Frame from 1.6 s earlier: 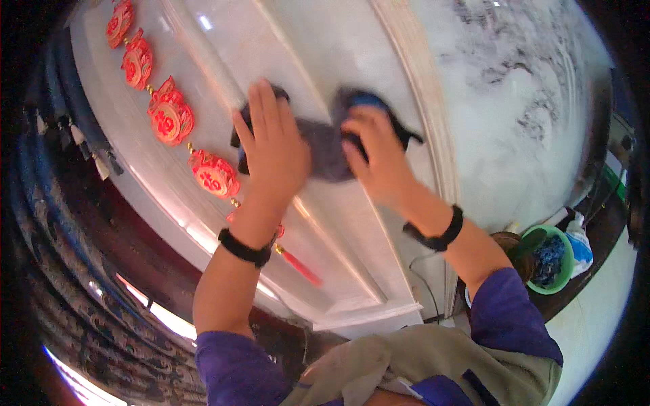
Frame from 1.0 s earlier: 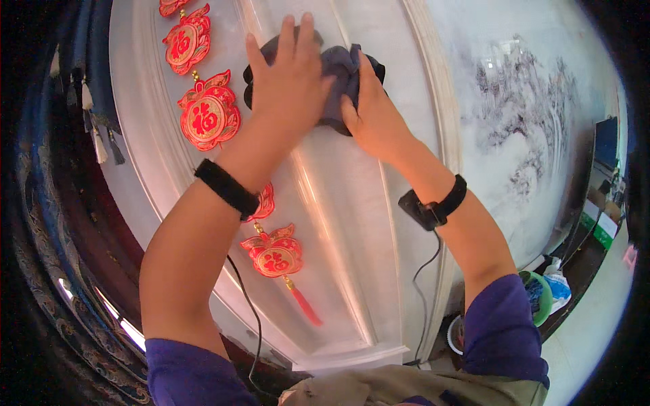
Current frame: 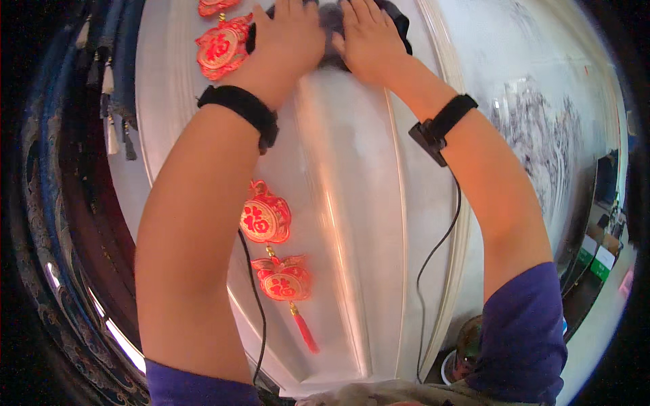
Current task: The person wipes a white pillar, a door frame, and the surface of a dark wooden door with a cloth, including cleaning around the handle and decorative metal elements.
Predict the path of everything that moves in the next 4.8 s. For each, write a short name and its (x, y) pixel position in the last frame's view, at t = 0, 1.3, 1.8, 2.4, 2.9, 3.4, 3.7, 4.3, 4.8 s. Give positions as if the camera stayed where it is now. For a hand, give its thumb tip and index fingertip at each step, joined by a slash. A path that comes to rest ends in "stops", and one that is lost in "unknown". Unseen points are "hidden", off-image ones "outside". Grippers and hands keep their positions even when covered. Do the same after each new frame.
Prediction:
dark blue-grey cleaning cloth: (330, 30) (367, 121) (345, 59) (350, 120) (369, 186) (367, 38) (381, 76) (391, 251) (388, 311)
left hand: (317, 32)/outside (355, 127)/(348, 83) (324, 38)/(300, 2) (327, 112)/(314, 76) (345, 189)/(364, 141) (367, 26)/outside (384, 84)/(384, 45) (395, 264)/(382, 238) (368, 323)/(372, 307)
right hand: (339, 35)/outside (371, 136)/(369, 87) (354, 46)/(358, 9) (358, 147)/(364, 103) (386, 215)/(380, 177) (362, 47)/(363, 28) (369, 107)/(367, 86) (401, 253)/(396, 233) (408, 316)/(407, 296)

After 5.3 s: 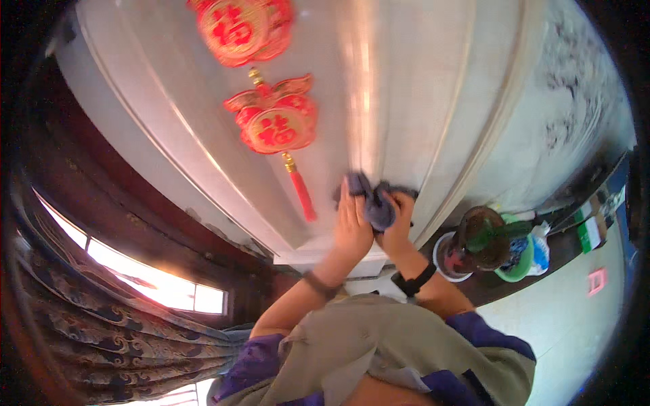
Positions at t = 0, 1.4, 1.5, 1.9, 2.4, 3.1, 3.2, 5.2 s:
dark blue-grey cleaning cloth: (376, 205) (301, 178) (318, 173) (315, 214) (248, 166) (210, 88) (204, 92) hidden
left hand: (364, 207)/(357, 186) (279, 212)/(270, 196) (281, 206)/(269, 192) (298, 232)/(289, 223) (245, 198)/(224, 177) (220, 134)/(202, 103) (222, 137)/(203, 105) unknown
right hand: (369, 213)/(379, 192) (312, 175)/(301, 167) (336, 166)/(322, 161) (311, 211)/(309, 208) (254, 195)/(266, 154) (212, 132)/(207, 70) (213, 135)/(200, 76) unknown

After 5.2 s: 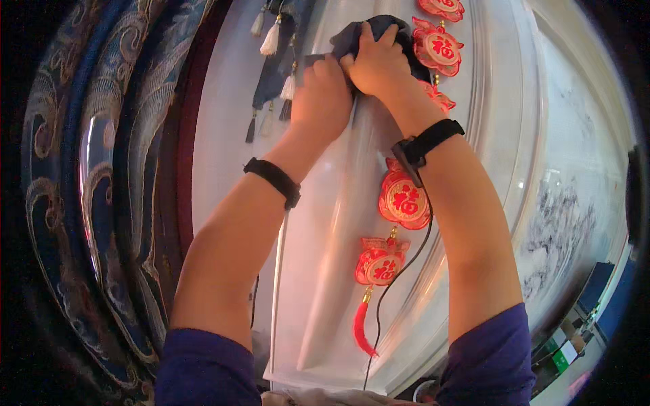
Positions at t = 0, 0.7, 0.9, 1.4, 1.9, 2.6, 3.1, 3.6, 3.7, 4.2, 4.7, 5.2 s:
dark blue-grey cleaning cloth: (361, 46) (351, 181) (349, 174) (358, 168) (335, 196) (368, 154) (341, 285) (324, 336) (330, 320) (342, 336) (361, 347) (385, 228)
red hanging ornament string with tassel: (435, 98) (435, 98) (435, 98) (435, 98) (435, 98) (435, 98) (435, 98) (435, 98) (435, 98) (435, 98) (451, 212) (352, 181)
left hand: (344, 85)/(332, 63) (325, 252)/(319, 245) (332, 233)/(326, 219) (343, 230)/(336, 211) (331, 260)/(319, 232) (352, 235)/(339, 212) (328, 336)/(313, 312) (319, 361)/(314, 349) (330, 344)/(320, 330) (331, 351)/(332, 348) (375, 301)/(375, 304) (283, 317)/(291, 317)
right hand: (345, 57)/(371, 26) (336, 228)/(321, 193) (344, 208)/(327, 174) (347, 211)/(330, 180) (331, 228)/(314, 201) (342, 175)/(378, 128) (309, 309)/(334, 274) (322, 349)/(327, 331) (329, 333)/(338, 312) (352, 348)/(356, 329) (354, 342)/(348, 335) (381, 232)/(378, 204)

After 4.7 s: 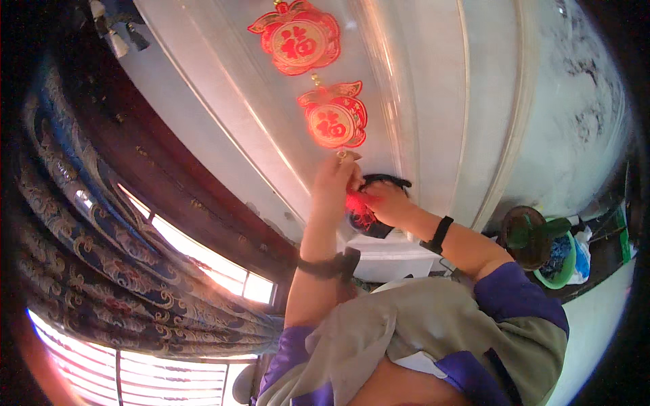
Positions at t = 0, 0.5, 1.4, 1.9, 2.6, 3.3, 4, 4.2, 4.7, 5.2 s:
dark blue-grey cleaning cloth: (376, 208) (305, 82) outside (331, 95) (351, 116) (372, 216) (379, 239) (386, 243) (416, 226) (406, 229)
red hanging ornament string with tassel: (299, 41) (188, 93) (173, 7) (243, 71) (272, 65) (330, 129) stops
left hand: (348, 157)/(356, 160) (250, 205)/(259, 202) (255, 195)/(263, 191) (295, 183)/(298, 178) (326, 177)/(326, 168) (372, 235)/(355, 220) (377, 249)/(372, 234) (389, 254)/(383, 234) (416, 235)/(409, 218) (420, 240)/(421, 226)
right hand: (366, 204)/(360, 197) (305, 87)/(279, 67) outside (326, 89)/(294, 72) (339, 119)/(323, 107) (373, 232)/(363, 225) (394, 251)/(384, 238) (402, 255)/(397, 245) (438, 244)/(426, 225) (428, 245)/(428, 225)

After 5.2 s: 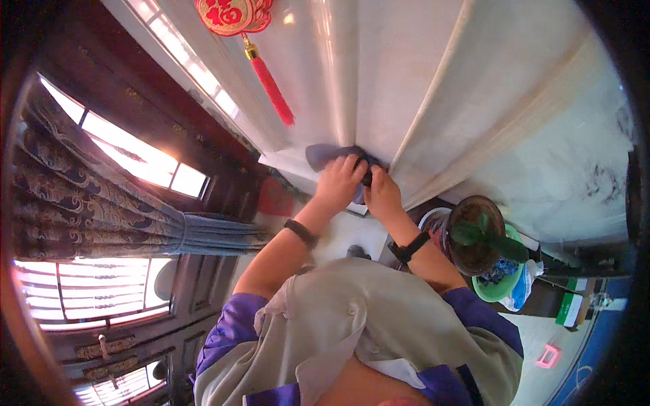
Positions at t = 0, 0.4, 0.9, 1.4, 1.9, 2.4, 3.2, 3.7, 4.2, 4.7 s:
dark blue-grey cleaning cloth: (345, 160) (335, 171) (228, 246) (209, 324) (174, 328) (147, 307) (66, 222) (109, 228) (52, 211) (104, 241)
left hand: (357, 178)/(362, 163) (332, 185)/(333, 170) (235, 243)/(220, 226) (186, 310)/(194, 303) (164, 331)/(173, 328) (136, 325)/(140, 308) (77, 234)/(66, 229) (113, 233)/(112, 231) (65, 220)/(59, 212) (103, 258)/(98, 254)
right hand: (366, 187)/(372, 166) (354, 191)/(352, 173) (230, 236)/(216, 236) (202, 304)/(205, 297) (164, 320)/(169, 320) (133, 279)/(134, 288) (74, 226)/(60, 206) (116, 231)/(103, 213) (61, 218)/(46, 204) (121, 250)/(109, 235)

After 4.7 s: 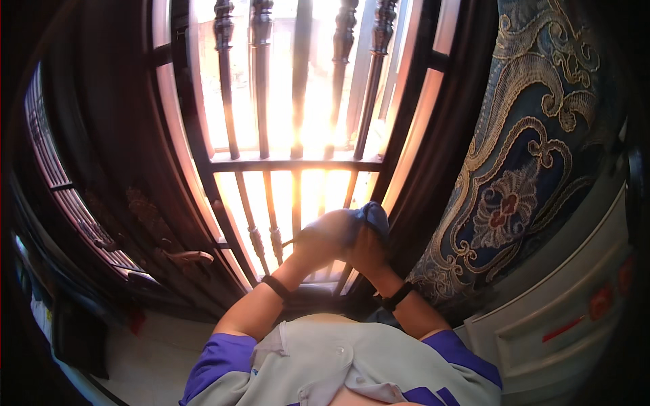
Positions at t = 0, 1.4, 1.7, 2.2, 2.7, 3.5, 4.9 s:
dark blue-grey cleaning cloth: (357, 221) (226, 176) (227, 193) (219, 199) (229, 195) (262, 213) (312, 254)
left hand: (349, 237)/(349, 223) (216, 215)/(206, 199) (139, 256)/(150, 251) (88, 363)/(113, 384) (210, 227)/(215, 218) (269, 240)/(244, 216) (307, 269)/(305, 257)
right hand: (342, 243)/(356, 220) (238, 161)/(208, 137) (224, 184)/(192, 176) (226, 188)/(194, 176) (218, 202)/(200, 187) (248, 217)/(240, 202) (324, 258)/(316, 246)

